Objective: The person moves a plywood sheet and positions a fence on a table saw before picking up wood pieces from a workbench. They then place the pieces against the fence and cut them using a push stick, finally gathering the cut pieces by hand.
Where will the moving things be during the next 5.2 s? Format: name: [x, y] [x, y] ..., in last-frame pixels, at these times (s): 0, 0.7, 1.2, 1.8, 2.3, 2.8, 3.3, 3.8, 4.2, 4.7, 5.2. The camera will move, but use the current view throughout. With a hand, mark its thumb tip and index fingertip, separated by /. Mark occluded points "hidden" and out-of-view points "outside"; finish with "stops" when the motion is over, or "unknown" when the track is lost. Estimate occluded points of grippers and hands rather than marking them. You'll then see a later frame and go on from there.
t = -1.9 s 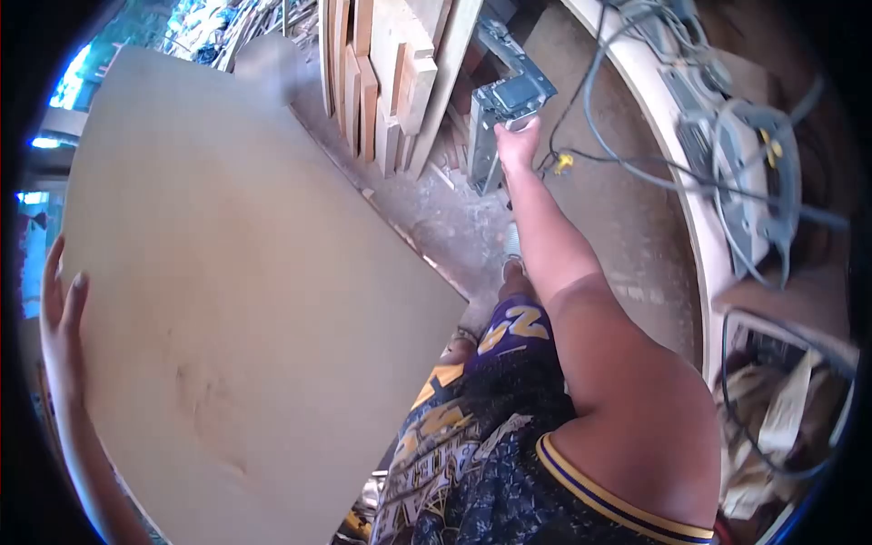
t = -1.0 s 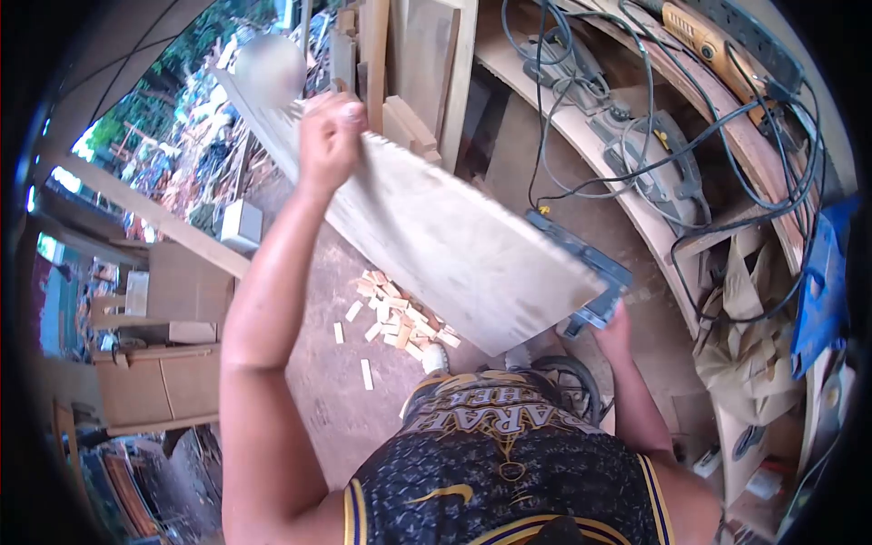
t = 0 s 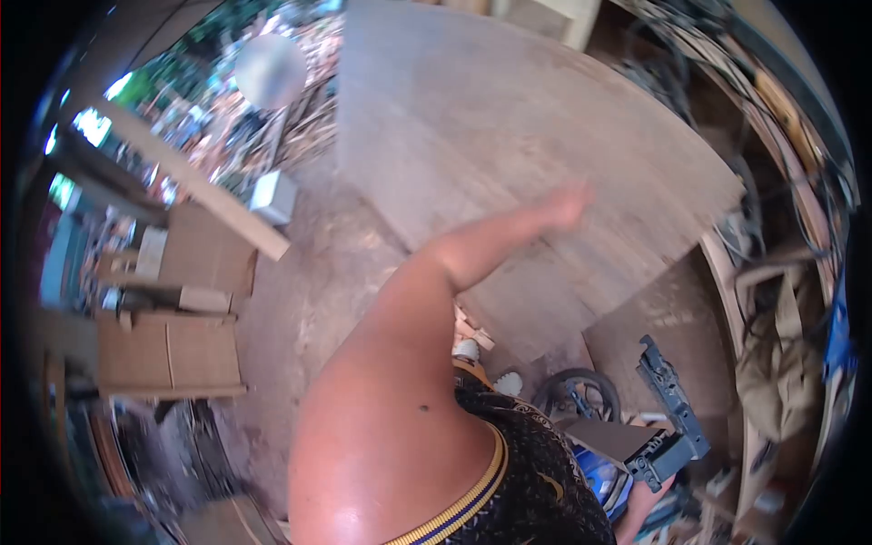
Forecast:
metal table saw fence: [627, 443] [367, 306] [158, 413] [196, 537] outside outside outside outside outside outside outside
left hand: [584, 221]/[591, 195] [333, 366]/[321, 345] [182, 416]/[174, 389] outside/[199, 541] outside outside outside outside outside outside [319, 543]/[322, 528]
right hand: [642, 464]/[670, 450] [353, 300]/[364, 260] [129, 406]/[125, 400] [194, 500]/[201, 509] outside outside outside outside outside outside outside

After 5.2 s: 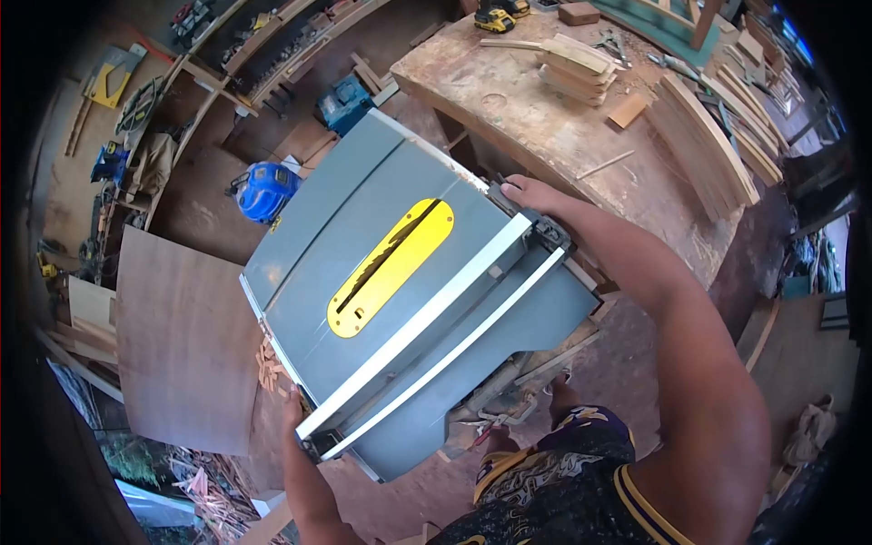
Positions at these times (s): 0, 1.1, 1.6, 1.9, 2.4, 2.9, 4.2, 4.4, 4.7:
metal table saw fence: [433, 334] [397, 292] [429, 340] [424, 339] [423, 328] [427, 334] [370, 405] stops
long flat wood strip: [695, 153] [695, 153] [695, 153] [695, 153] [695, 153] [695, 153] [414, 277] [413, 282] [416, 286]
left hand: [293, 384]/[300, 387] [289, 376]/[300, 382] [288, 382]/[287, 376] [294, 384]/[288, 386] [302, 395]/[305, 406] [315, 419]/[312, 417] [326, 436]/[308, 423] [312, 428]/[307, 415] [321, 395]/[325, 375]
right hand: [501, 186]/[503, 183] [479, 174]/[486, 194] [479, 172]/[479, 169] [476, 177]/[481, 171] [513, 183]/[505, 212] [655, 266]/[653, 264] [408, 317]/[386, 309] [378, 329]/[378, 316] [373, 447]/[376, 421]

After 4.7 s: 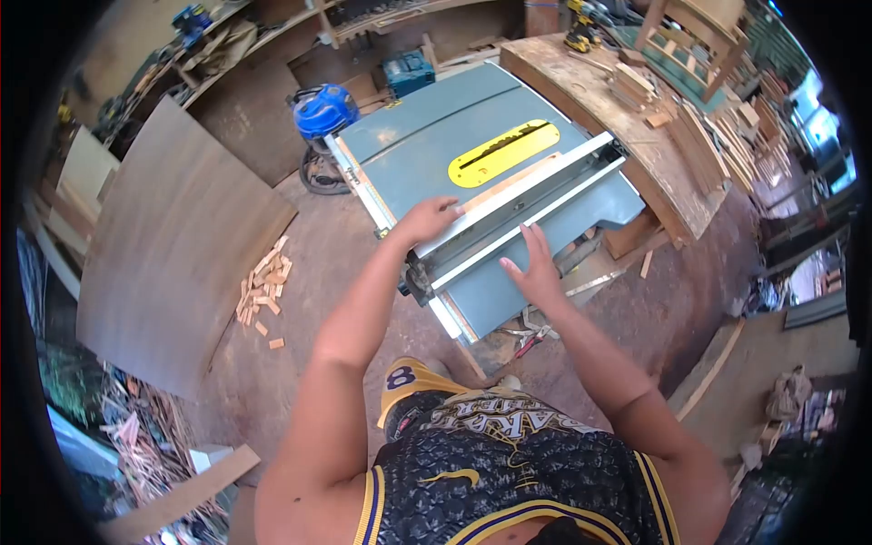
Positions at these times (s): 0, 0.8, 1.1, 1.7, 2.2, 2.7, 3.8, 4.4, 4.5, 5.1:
metal table saw fence: [518, 215] [523, 211] [518, 212] [494, 171] [497, 176] [486, 169] [469, 187] stops
long flat wood strip: [507, 184] [545, 209] [536, 209] [536, 209] [529, 199] [530, 197] [538, 183] [561, 164] [565, 160] [563, 169]
left hand: [458, 208]/[454, 202] [475, 203]/[485, 193] [421, 166]/[428, 157] [407, 133]/[418, 121] [432, 183]/[447, 174] [433, 180]/[447, 174] [424, 187]/[440, 180] [422, 196]/[442, 186] stops
right hand: [504, 264]/[522, 228] [496, 235]/[531, 226] [494, 225]/[528, 224] [471, 186]/[501, 190] [465, 198]/[497, 201] [440, 202]/[473, 214] [354, 262]/[354, 262] [384, 229]/[388, 234] [381, 223]/[386, 230] [385, 235]/[390, 244]

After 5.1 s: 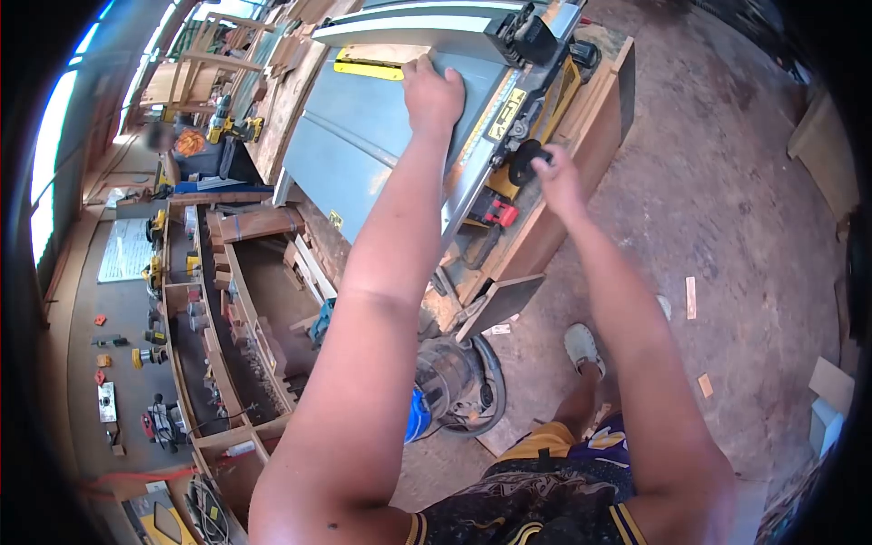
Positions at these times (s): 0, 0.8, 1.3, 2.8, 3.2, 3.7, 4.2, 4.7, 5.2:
black saw handwheel: [527, 162] [524, 150] outside [550, 172] [545, 157] [538, 158] stops
left hand: [451, 71]/[426, 57] [448, 68]/[422, 55] [442, 70]/[417, 57] [447, 68]/[418, 54] [446, 68]/[416, 55] [446, 66]/[409, 55] stops

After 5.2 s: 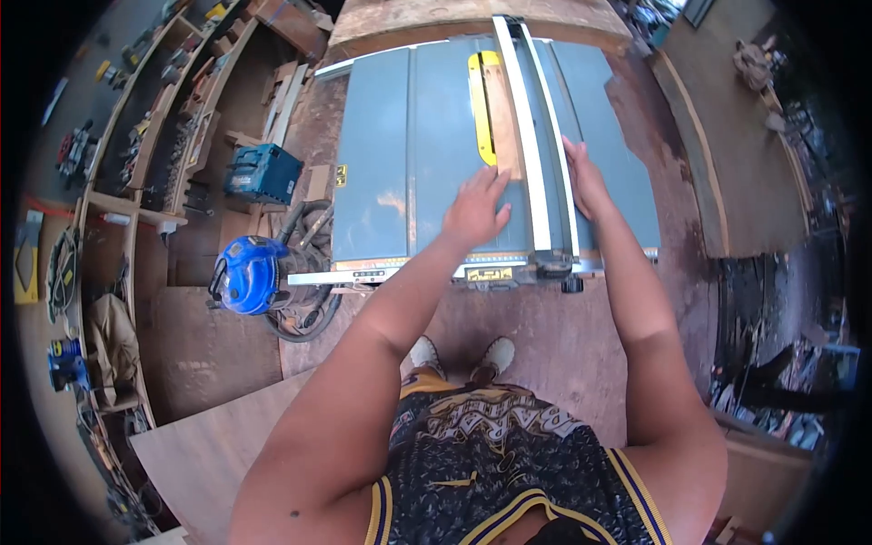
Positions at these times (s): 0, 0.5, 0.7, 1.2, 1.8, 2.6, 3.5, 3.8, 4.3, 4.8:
long flat wood strip: [503, 123] [499, 131] [497, 136] [518, 157] [525, 134] [517, 183] [397, 191] [365, 135] [647, 180] [678, 138]
left hand: [506, 205]/[505, 172] [508, 210]/[508, 177] [506, 211]/[507, 180] [508, 216]/[512, 189] [506, 209]/[513, 177] [507, 261]/[513, 240] [399, 224]/[378, 185] [356, 161]/[339, 133] [583, 185]/[588, 158] [582, 146]/[570, 119]
right hand: [579, 142]/[558, 140] [582, 309]/[574, 311] [499, 310]/[498, 308] [524, 297]/[517, 298] [632, 242]/[626, 233] [564, 366]/[559, 372] [415, 262]/[422, 259] [382, 250]/[400, 221] [650, 261]/[670, 221] [714, 187]/[708, 161]

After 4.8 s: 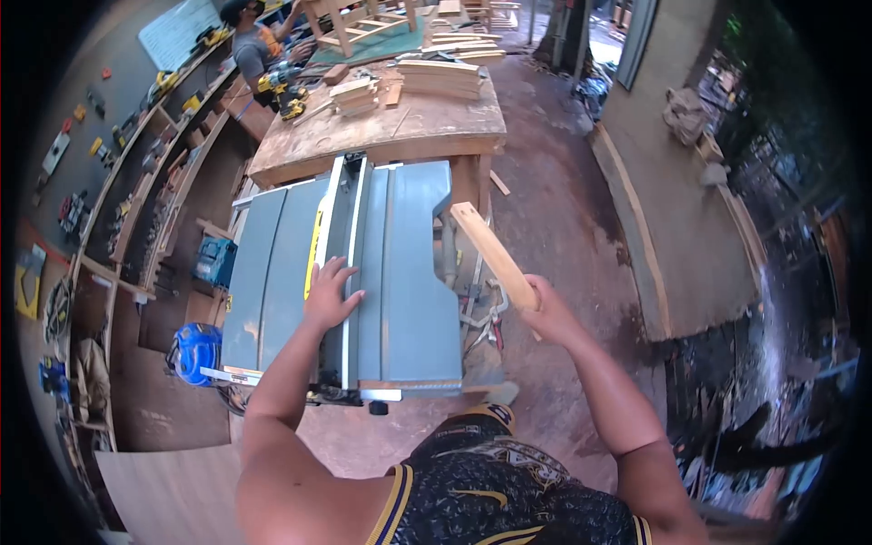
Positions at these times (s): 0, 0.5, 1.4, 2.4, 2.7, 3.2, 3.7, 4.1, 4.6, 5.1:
long flat wood strip: [496, 256] [472, 141] [458, 115] stops
stack of short wood pieces: [354, 97] [354, 97] [353, 95] [358, 110] [370, 110] [389, 106] [393, 92] [410, 186] [436, 227] [415, 251]
left hand: [359, 293]/[352, 268] [356, 283]/[342, 253] [347, 93]/[344, 111] [349, 103]/[352, 114] [356, 108]/[360, 118] [379, 98]/[383, 109] [388, 80]/[381, 91] [401, 177]/[397, 188] [424, 226]/[413, 234] [398, 252]/[399, 263]
right hand: [522, 312]/[521, 279] [494, 166]/[490, 151] [342, 75]/[356, 83] [355, 95]/[352, 99] [371, 89]/[364, 98] [393, 86]/[384, 93] [403, 78]/[393, 85] [421, 163]/[399, 160] [451, 205]/[431, 197] [433, 228]/[422, 216]

